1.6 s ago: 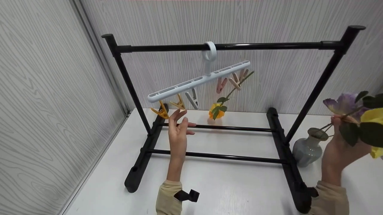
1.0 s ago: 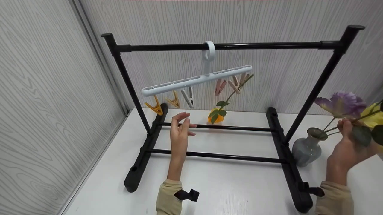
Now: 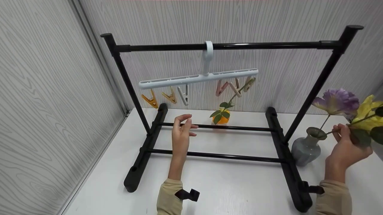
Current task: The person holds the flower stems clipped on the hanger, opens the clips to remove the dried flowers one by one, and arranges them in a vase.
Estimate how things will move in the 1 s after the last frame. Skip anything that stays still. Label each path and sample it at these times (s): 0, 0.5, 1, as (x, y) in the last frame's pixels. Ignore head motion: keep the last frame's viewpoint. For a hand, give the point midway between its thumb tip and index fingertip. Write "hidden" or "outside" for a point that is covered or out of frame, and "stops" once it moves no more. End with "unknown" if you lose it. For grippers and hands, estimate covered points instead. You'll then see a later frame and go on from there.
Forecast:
white rose with leafy stem: (371, 122) (358, 118) (355, 119)
right hand: (345, 120) (328, 130) (293, 134)

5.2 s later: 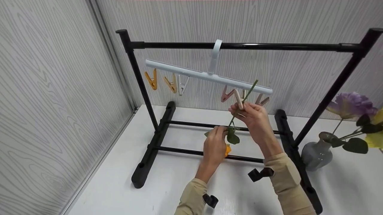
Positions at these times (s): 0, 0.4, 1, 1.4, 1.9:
orange rose with leafy stem: (231, 131) (233, 131) (232, 132) (234, 133) (240, 144)
left hand: (225, 128) (227, 129) (226, 130) (227, 131) (237, 139)
right hand: (237, 101) (238, 97) (234, 92) (232, 98) (235, 93)

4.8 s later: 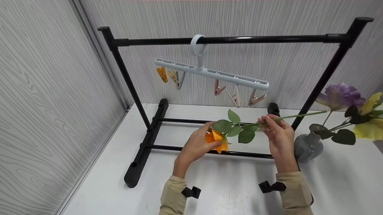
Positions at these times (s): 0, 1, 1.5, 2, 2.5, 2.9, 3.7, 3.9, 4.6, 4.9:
orange rose with leafy stem: (236, 130) (231, 121) (229, 115) (228, 117) (229, 119) (229, 118) (235, 120) (241, 117) (280, 106) (298, 102)
left hand: (218, 130) (206, 118) (201, 116) (201, 118) (202, 119) (200, 118) (194, 114) (196, 115) stops
right hand: (264, 113) (260, 116) (259, 115) (254, 116) (257, 115) (255, 115) (262, 114) (267, 113) (292, 110) (302, 110)

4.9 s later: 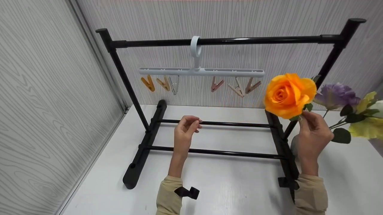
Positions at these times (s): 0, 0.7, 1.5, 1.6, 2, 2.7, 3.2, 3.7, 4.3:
orange rose with leafy stem: (294, 102) (332, 97) (331, 99) (332, 99) (336, 99) (353, 113) (352, 127) (340, 117) (314, 118)
left hand: (197, 118) (197, 119) (197, 119) (197, 119) (197, 119) (193, 118) (189, 118) (190, 119) (186, 118)
right hand: (298, 110) (306, 109) (307, 109) (307, 109) (307, 109) (319, 114) (323, 121) (310, 121) (292, 129)

